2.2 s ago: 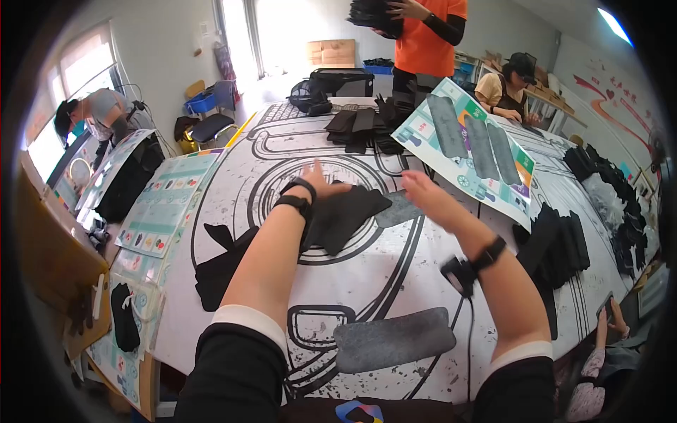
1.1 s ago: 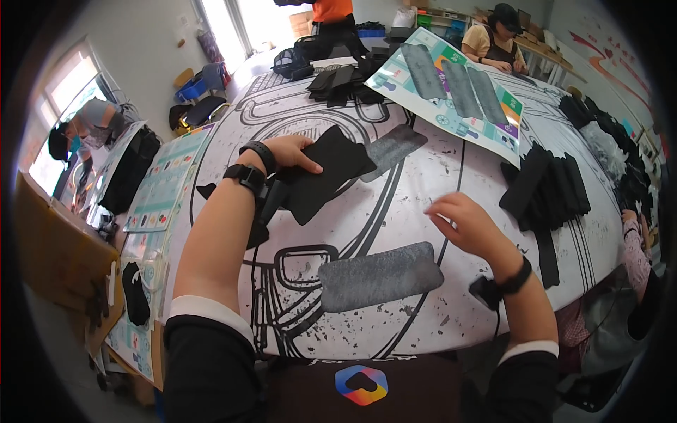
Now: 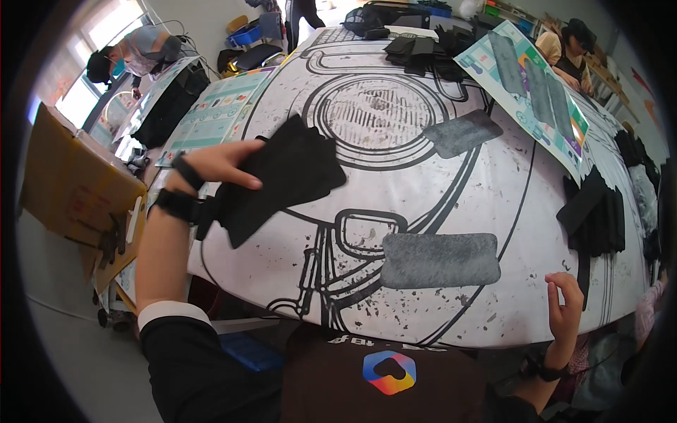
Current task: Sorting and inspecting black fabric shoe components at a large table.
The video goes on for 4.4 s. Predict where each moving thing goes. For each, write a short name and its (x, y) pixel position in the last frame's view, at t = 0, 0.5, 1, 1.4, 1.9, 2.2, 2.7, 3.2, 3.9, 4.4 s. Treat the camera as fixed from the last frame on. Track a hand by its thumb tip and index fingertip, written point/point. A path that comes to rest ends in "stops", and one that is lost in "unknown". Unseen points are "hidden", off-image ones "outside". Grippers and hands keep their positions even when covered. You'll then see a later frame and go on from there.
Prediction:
stack of black fabric pieces: (277, 178) (287, 182) (287, 191) (303, 224) (271, 211) (265, 202) stops
single black fabric piece: hidden hidden hidden (290, 154) (290, 154) (290, 154) (278, 141) (375, 263) (473, 297) (513, 253)
left hand: (257, 187)/(271, 149) (281, 201)/(274, 158) (270, 209)/(268, 166) (273, 251)/(279, 221) (245, 241)/(266, 214) (237, 198)/(238, 171) (256, 156)/(251, 144) (239, 276)/(239, 233) (378, 303)/(389, 298) (379, 301)/(396, 292)
right hand: (553, 285)/(551, 279) (537, 288)/(537, 283) (538, 291)/(536, 285) (533, 285)/(531, 279) (534, 288)/(531, 282) (535, 289)/(533, 284) (528, 287)/(525, 281) (440, 403)/(435, 401) (509, 312)/(554, 252) (549, 276)/(548, 264)

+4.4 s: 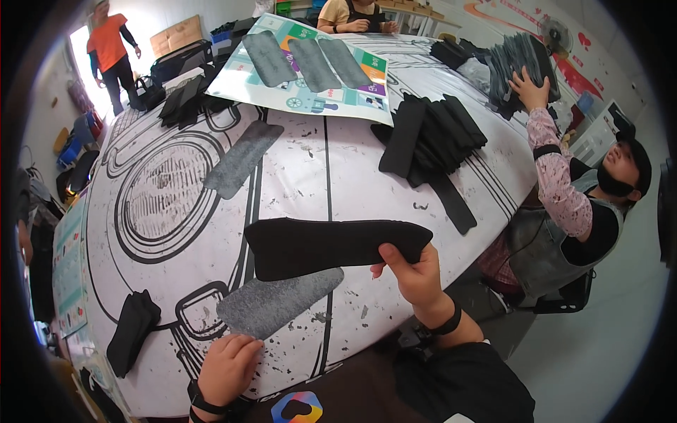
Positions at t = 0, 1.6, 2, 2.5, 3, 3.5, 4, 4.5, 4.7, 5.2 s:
single black fabric piece: (336, 245) hidden (501, 117) (508, 82) (327, 187) (263, 313) (272, 329) (281, 305) (314, 264) (318, 260)
left hand: (254, 360)/(259, 345) (212, 362)/(210, 356) (216, 361)/(215, 354) (218, 369)/(210, 356) (233, 372)/(208, 334) (216, 365)/(207, 344) (219, 366)/(215, 352) (230, 353)/(224, 339) (317, 246)/(312, 236) (327, 79)/(323, 78)
right hand: (383, 248)/(374, 237) (516, 125)/(523, 127) (504, 133)/(508, 132) (503, 89)/(516, 86) (380, 176)/(367, 170) (450, 105)/(462, 95) (487, 122)/(482, 114) (496, 65)/(500, 60) (502, 70)/(505, 64) (514, 71)/(513, 63)

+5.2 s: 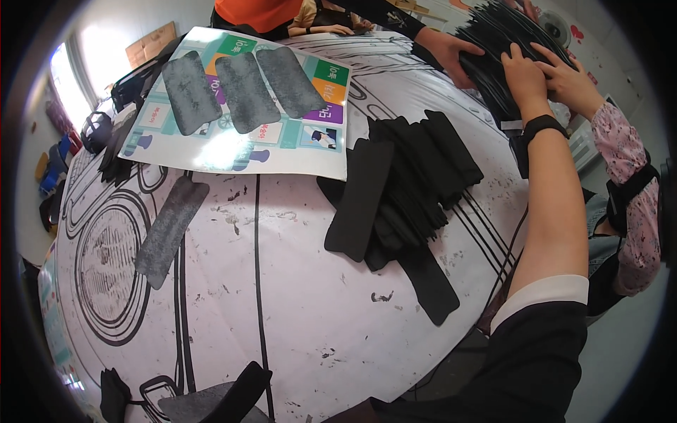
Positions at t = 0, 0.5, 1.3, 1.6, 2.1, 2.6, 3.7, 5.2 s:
single black fabric piece: (239, 397) (234, 392) (254, 393) (259, 393) (270, 387) (251, 416) (229, 422) outside
left hand: (212, 137)/(212, 132) outside unknown
right hand: (510, 68)/(507, 57) (498, 54)/(490, 38) (493, 52)/(494, 53) (490, 49)/(491, 51) (481, 51)/(483, 52) (464, 126)/(458, 117) (431, 328)/(427, 300) outside

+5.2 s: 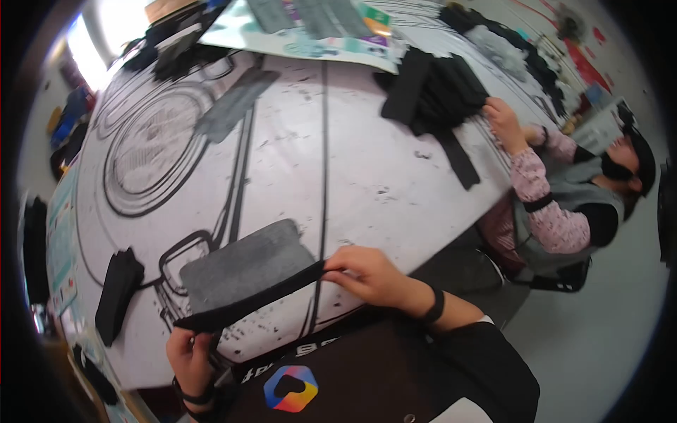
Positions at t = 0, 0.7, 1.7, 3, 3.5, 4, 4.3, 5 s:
single black fabric piece: (252, 301) (239, 285) (246, 279) (238, 281) stops
left hand: (207, 330)/(208, 333) (197, 324)/(202, 327) (199, 324)/(203, 326) (211, 327)/(204, 332) (214, 328)/(206, 333) (216, 322)/(208, 329) stops
right hand: (328, 279)/(325, 269) (309, 275)/(312, 269) (315, 270)/(318, 264) (320, 271)/(322, 268) (318, 268)/(323, 266) (324, 264)/(329, 263) stops

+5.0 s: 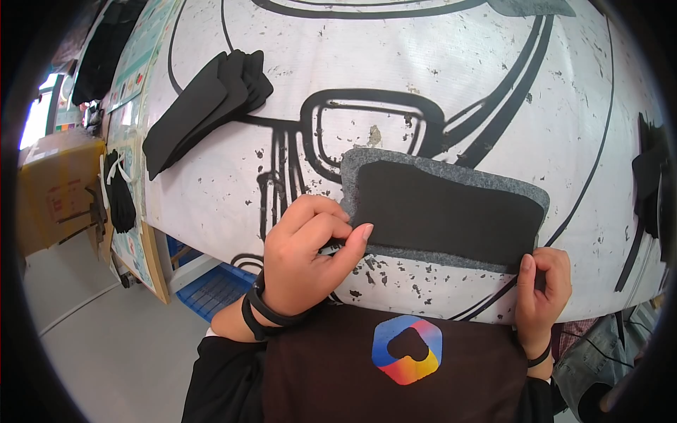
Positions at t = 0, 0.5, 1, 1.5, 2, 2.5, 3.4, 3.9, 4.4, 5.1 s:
single black fabric piece: (446, 215) (446, 215) (450, 215) (454, 216) (451, 216) (442, 209) (440, 238) stops
left hand: (362, 229)/(343, 236) (357, 231)/(342, 236) (348, 230)/(332, 235) (350, 227)/(331, 235) (357, 230)/(341, 236) (354, 225)/(337, 228) (331, 231)/(332, 228) (325, 243)/(340, 233) (416, 255)/(426, 195) (425, 253)/(442, 197)
right hand: (526, 259)/(531, 266) (526, 259)/(531, 266) (516, 256)/(527, 264) (514, 256)/(525, 265) (520, 259)/(530, 266) (518, 254)/(528, 262) (556, 262)/(565, 256) (495, 290)/(554, 264) unknown

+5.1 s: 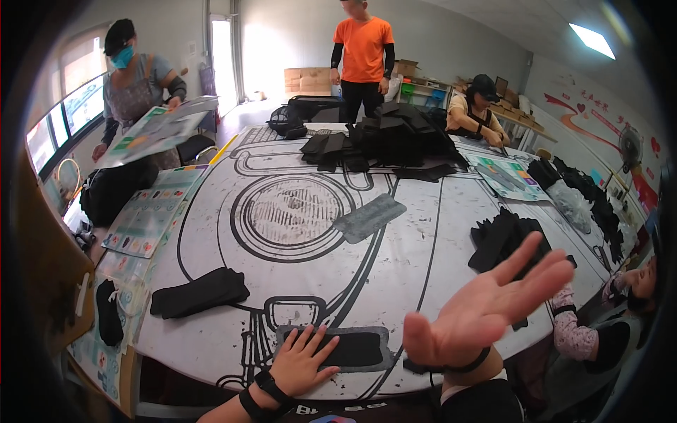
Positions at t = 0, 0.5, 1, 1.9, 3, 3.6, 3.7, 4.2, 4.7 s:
left hand: (337, 370)/(336, 339) (341, 373)/(343, 344) (336, 373)/(334, 342) (334, 377)/(330, 344) (331, 375)/(328, 345) (319, 377)/(307, 341) (321, 376)/(309, 341) (318, 377)/(307, 342) (314, 368)/(307, 346)
right hand: (396, 315)/(531, 296) (377, 297)/(501, 231) (326, 239)/(329, 131) (394, 401)/(431, 393) (330, 373)/(327, 337) (360, 372)/(365, 353) (364, 376)/(369, 350) (397, 389)/(463, 375) (362, 349)/(365, 326)

